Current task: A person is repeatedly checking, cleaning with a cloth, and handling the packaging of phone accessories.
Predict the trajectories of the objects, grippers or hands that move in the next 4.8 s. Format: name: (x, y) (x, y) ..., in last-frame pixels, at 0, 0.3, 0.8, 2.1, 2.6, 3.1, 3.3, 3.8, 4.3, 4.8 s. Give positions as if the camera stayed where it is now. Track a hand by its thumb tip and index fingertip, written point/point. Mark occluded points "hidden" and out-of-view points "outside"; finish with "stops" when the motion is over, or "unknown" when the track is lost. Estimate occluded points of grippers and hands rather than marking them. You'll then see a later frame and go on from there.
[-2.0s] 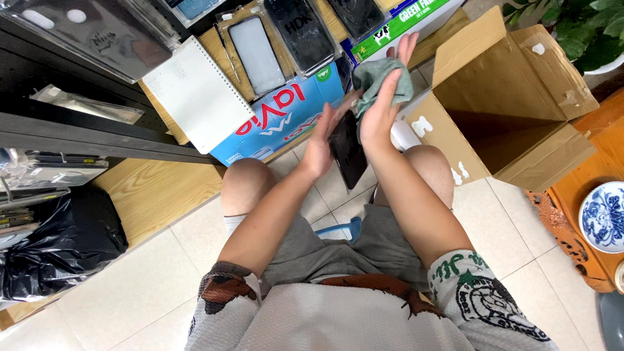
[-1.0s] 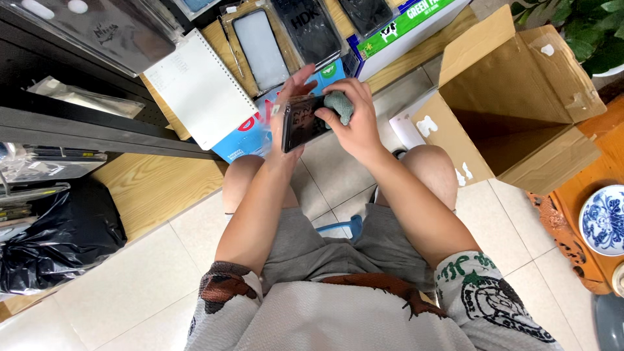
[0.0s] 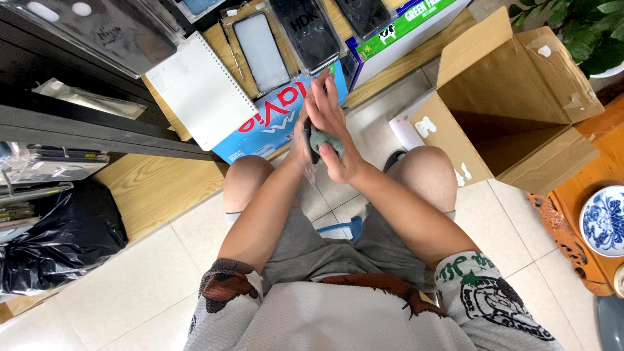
black phone case in clear plastic sleeve: (312, 132) (335, 135) (326, 138) (325, 137) (312, 137) (324, 140) (310, 138) (312, 134) (320, 140) (312, 139)
gray-green cleaning cloth: (325, 141) (348, 110) (338, 117) (339, 119) (332, 120) (348, 109) (332, 115) (332, 112) (351, 100) (342, 98)
left hand: (327, 102)/(333, 83) (330, 102)/(336, 80) (334, 112)/(334, 85) (329, 98)/(330, 66) (311, 86)/(322, 67) (320, 96)/(341, 78) (316, 98)/(337, 79) (315, 99)/(342, 82) (315, 99)/(338, 78) (305, 123)/(311, 78)
right hand: (321, 145)/(305, 99) (343, 107)/(338, 67) (330, 113)/(325, 77) (339, 119)/(331, 76) (317, 138)/(307, 96) (344, 106)/(337, 64) (315, 146)/(297, 107) (316, 144)/(295, 108) (333, 118)/(325, 79) (322, 130)/(307, 92)

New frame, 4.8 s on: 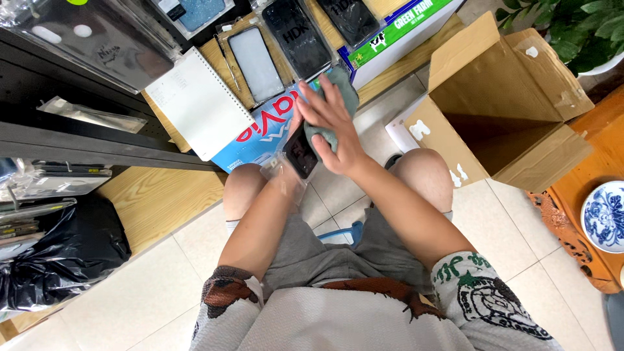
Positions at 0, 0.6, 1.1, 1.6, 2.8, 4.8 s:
gray-green cleaning cloth: (332, 105) (317, 125) (341, 106) (324, 123) (337, 110) (326, 127)
left hand: (299, 131)/(303, 88) (309, 125)/(319, 82) (305, 108)/(338, 87) (318, 141)/(316, 103) (299, 109)/(338, 90) (316, 150)/(302, 121)
right hand: (315, 136)/(298, 101) (296, 166)/(277, 130) (337, 110)/(329, 71) (306, 162)/(284, 126) (331, 119)/(319, 80) (326, 135)/(309, 93)

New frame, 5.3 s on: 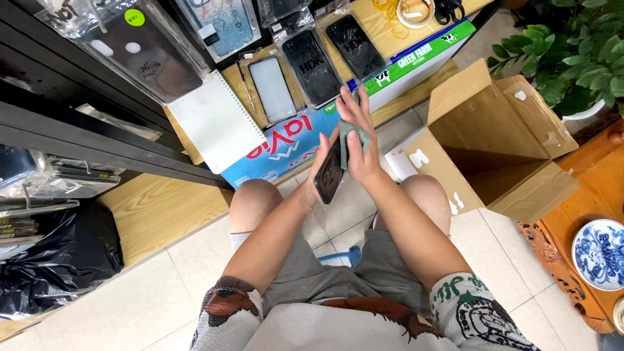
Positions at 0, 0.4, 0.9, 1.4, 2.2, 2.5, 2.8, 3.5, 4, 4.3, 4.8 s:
black phone case in clear plastic sleeve: (331, 168) (310, 162) (323, 166) (313, 161) (312, 162) (325, 167) (327, 162) (307, 147) (339, 163) (331, 165) (314, 132)
gray-green cleaning cloth: (352, 139) (330, 145) (351, 141) (335, 141) (333, 147) (351, 138) (356, 130) (319, 156) (356, 121) (357, 125) (347, 127)
left hand: (323, 121)/(344, 109) (323, 147)/(312, 131) (314, 127)/(347, 111) (305, 124)/(336, 110) (320, 163)/(316, 123) (321, 131)/(346, 119) (317, 130)/(345, 110) (303, 120)/(306, 89) (345, 161)/(349, 112) (334, 160)/(344, 108) (303, 140)/(297, 90)
right hand: (351, 132)/(335, 100) (334, 155)/(321, 119) (350, 135)/(339, 98) (323, 170)/(305, 136) (316, 179)/(296, 147) (351, 136)/(337, 101) (359, 117)/(352, 86) (324, 169)/(311, 130) (367, 123)/(358, 88) (364, 117)/(361, 92) (366, 113)/(341, 112)

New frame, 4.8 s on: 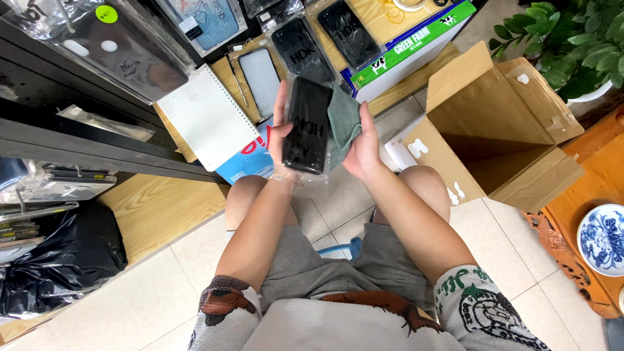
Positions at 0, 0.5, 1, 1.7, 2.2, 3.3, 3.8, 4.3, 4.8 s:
black phone case in clear plastic sleeve: (308, 126) (333, 120) (321, 123) (323, 127) (300, 112) (291, 108) (334, 137) (308, 120) (318, 132)
gray-green cleaning cloth: (343, 119) (357, 102) (346, 113) (335, 109) (308, 127) (302, 130) (343, 103) (313, 122) (322, 111)
left hand: (297, 134)/(289, 83) (327, 119)/(322, 92) (322, 112)/(311, 88) (316, 105)/(332, 103) (292, 108)/(309, 99) (278, 102)/(299, 92) (331, 124)/(332, 102) (301, 119)/(310, 104) (303, 117)/(312, 95)
right hand: (362, 104)/(337, 103) (371, 92)/(349, 87) (369, 95)/(346, 93) (326, 121)/(327, 94) (303, 160)/(296, 121) (305, 160)/(295, 124) (343, 120)/(340, 84) (315, 151)/(306, 114) (327, 138)/(320, 100)

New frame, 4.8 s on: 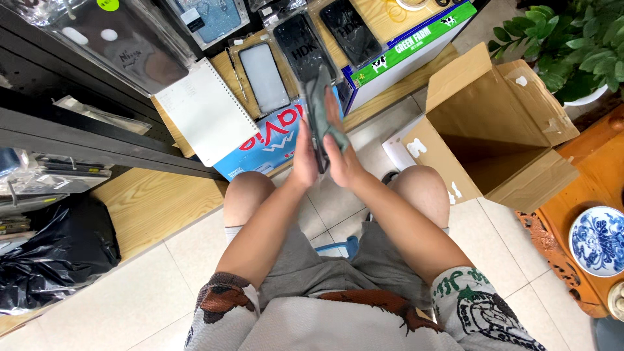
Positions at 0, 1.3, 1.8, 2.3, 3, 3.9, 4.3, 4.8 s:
black phone case in clear plastic sleeve: (318, 130) (289, 105) (326, 132) (307, 121) (275, 101) (323, 121) (307, 112) (283, 104)
gray-green cleaning cloth: (323, 109) (302, 126) (334, 105) (316, 116) (292, 129) (362, 102) (329, 134) (303, 126)
left hand: (303, 114)/(313, 93) (281, 98)/(294, 84) (319, 115)/(319, 94) (301, 108)/(310, 96) (261, 95)/(290, 84) (325, 124)/(312, 96) (296, 104)/(281, 81) (261, 101)/(276, 76)
right hand: (327, 136)/(321, 98) (302, 155)/(296, 117) (332, 126)/(333, 97) (311, 142)/(307, 110) (298, 160)/(287, 128) (381, 88)/(360, 83) (335, 116)/(318, 111) (299, 167)/(289, 129)

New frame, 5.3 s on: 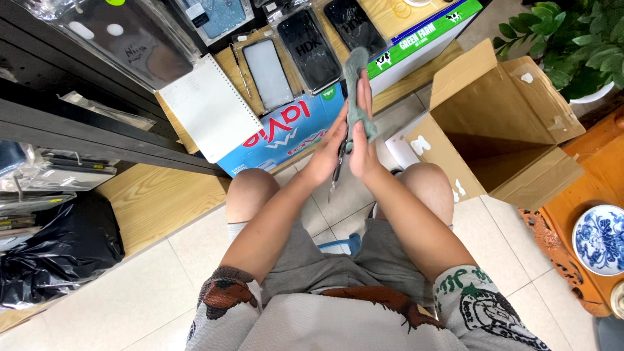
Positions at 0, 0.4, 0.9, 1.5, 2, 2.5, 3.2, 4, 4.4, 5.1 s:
black phone case in clear plastic sleeve: (342, 146) (325, 136) (333, 148) (341, 144) (358, 148) (336, 132) (311, 129) (291, 116) (317, 131) (313, 126)
gray-green cleaning cloth: (357, 98) (331, 101) (342, 105) (354, 110) (371, 106) (345, 98) (318, 115) (299, 118) (322, 109) (315, 104)
left hand: (345, 122)/(349, 98) (324, 117)/(335, 102) (333, 126)/(338, 112) (339, 128)/(345, 110) (360, 142)/(369, 121) (330, 120)/(336, 92) (307, 107)/(325, 98) (286, 107)/(300, 93) (308, 126)/(316, 113) (299, 110)/(307, 97)
right hand: (357, 121)/(360, 79) (333, 144)/(327, 101) (354, 118)/(352, 78) (371, 102)/(364, 74) (395, 96)/(385, 73) (347, 122)/(344, 104) (321, 147)/(312, 110) (310, 153)/(297, 119) (325, 141)/(316, 105) (318, 134)/(309, 111)

